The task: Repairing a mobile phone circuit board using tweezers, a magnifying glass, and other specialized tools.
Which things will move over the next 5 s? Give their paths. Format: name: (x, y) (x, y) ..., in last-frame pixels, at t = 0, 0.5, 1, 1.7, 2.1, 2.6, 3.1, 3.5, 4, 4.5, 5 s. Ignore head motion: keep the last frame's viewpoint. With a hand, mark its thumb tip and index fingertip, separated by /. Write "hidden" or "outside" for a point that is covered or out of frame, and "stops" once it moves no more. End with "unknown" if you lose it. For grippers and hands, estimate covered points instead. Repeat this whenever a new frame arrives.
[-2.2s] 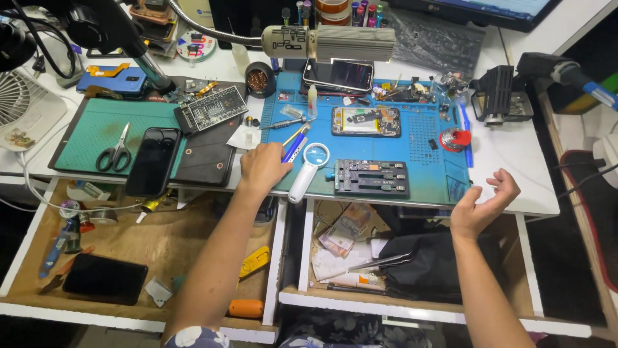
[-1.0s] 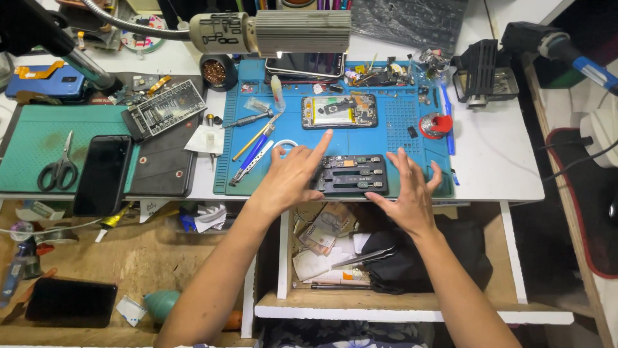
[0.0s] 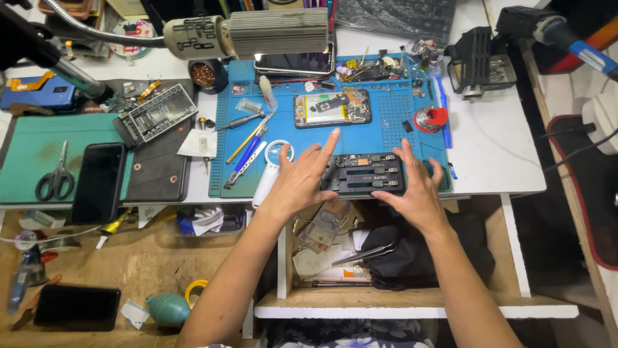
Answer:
blue-handled blade tool: (245, 159) (252, 145) (236, 137) (233, 149) stops
long steel tweezers: (364, 255) (364, 255) (364, 255) (382, 250) (385, 251) (386, 250) (384, 251) (384, 249) (364, 257) stops
black and blue hot air gun: (579, 47) (579, 47) (579, 47) (579, 47) (598, 69) (590, 35) (576, 46) (576, 39) stops
left hand: (333, 200)/(335, 132) (245, 155)/(242, 152) (228, 150)/(223, 149) (379, 277)/(405, 277) (367, 265)/(390, 266) (367, 266)/(389, 265) (368, 267)/(388, 266) (373, 269)/(381, 272) (276, 199)/(288, 180) (242, 165)/(248, 154) (216, 154)/(220, 160)
right hand: (373, 196)/(406, 140) (435, 168)/(427, 180) (469, 179)/(428, 177) (525, 91)/(557, 85) outside/(604, 54) (611, 24)/(599, 22) (588, 37)/(579, 34) (524, 111)/(496, 123) (441, 165)/(432, 164) (440, 166)/(434, 165) (448, 166)/(432, 179)

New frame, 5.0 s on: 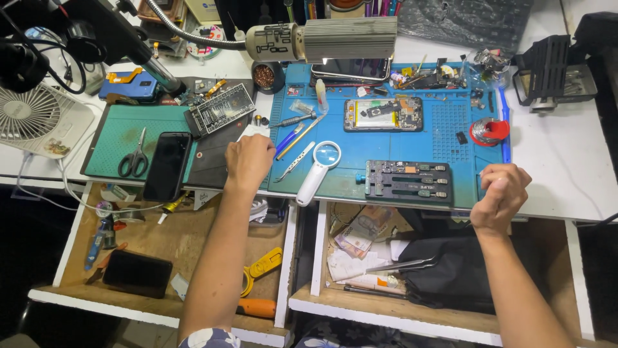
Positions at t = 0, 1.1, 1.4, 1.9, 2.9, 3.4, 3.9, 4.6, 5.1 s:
small clear plastic parts bag: (301, 107) (297, 109) (299, 109) (279, 118) (349, 136) stops
long steel tweezers: (401, 266) (401, 266) (401, 266) (401, 266) (401, 266) (401, 266) (397, 250) (541, 278) (324, 250)
thin dark metal tool: (374, 292) (374, 292) (374, 292) (374, 292) (374, 292) (374, 292) (374, 292) (374, 292) (354, 283)
left hand: (269, 148)/(272, 154) (280, 115)/(290, 100) (290, 114)/(296, 107) (276, 126)/(278, 123) (344, 136)/(347, 129) (374, 266)/(395, 271) (375, 259)/(366, 260) (499, 275)/(497, 268) (335, 262)/(335, 261)
right hand: (505, 178)/(484, 191) (501, 177)/(484, 191) (500, 176)/(481, 193) (500, 175)/(482, 189) (524, 193)/(502, 212) (505, 197)/(487, 206) (547, 198)/(521, 197) (516, 279)/(496, 252) (370, 290)/(370, 294)

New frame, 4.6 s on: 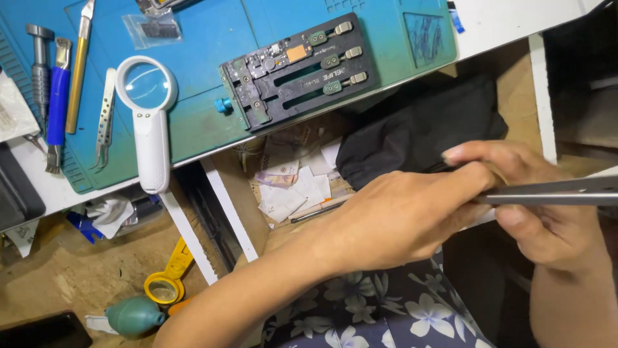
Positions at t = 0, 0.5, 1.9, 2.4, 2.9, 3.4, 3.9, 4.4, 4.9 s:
long steel tweezers: (546, 194) (210, 286) hidden hidden (238, 270) (107, 281) hidden hidden hidden
thin dark metal tool: (318, 212) (302, 217) hidden hidden hidden hidden hidden hidden hidden
left hand: (481, 214)/(476, 200) (243, 275)/(243, 272) unknown
right hand: (505, 207)/(464, 156) (320, 223)/(323, 222) outside unknown

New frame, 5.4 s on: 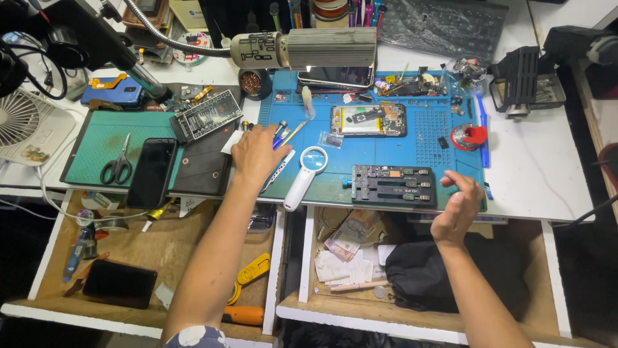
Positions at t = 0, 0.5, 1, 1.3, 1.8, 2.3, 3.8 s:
blue-handled blade tool: (277, 142) (279, 139) (281, 134) (285, 139) (293, 150) stops
gold craft knife: (292, 134) (273, 126) (300, 134) stops
grey precision screwdriver: (278, 130) (262, 130) (272, 126) (275, 120) (269, 131) (281, 121) (286, 124)
left hand: (286, 146)/(275, 131) (263, 143)/(256, 139) (285, 135)/(272, 120) (285, 140)/(282, 129) (272, 145)/(263, 133) (273, 135)/(270, 131) (318, 158)/(321, 144)

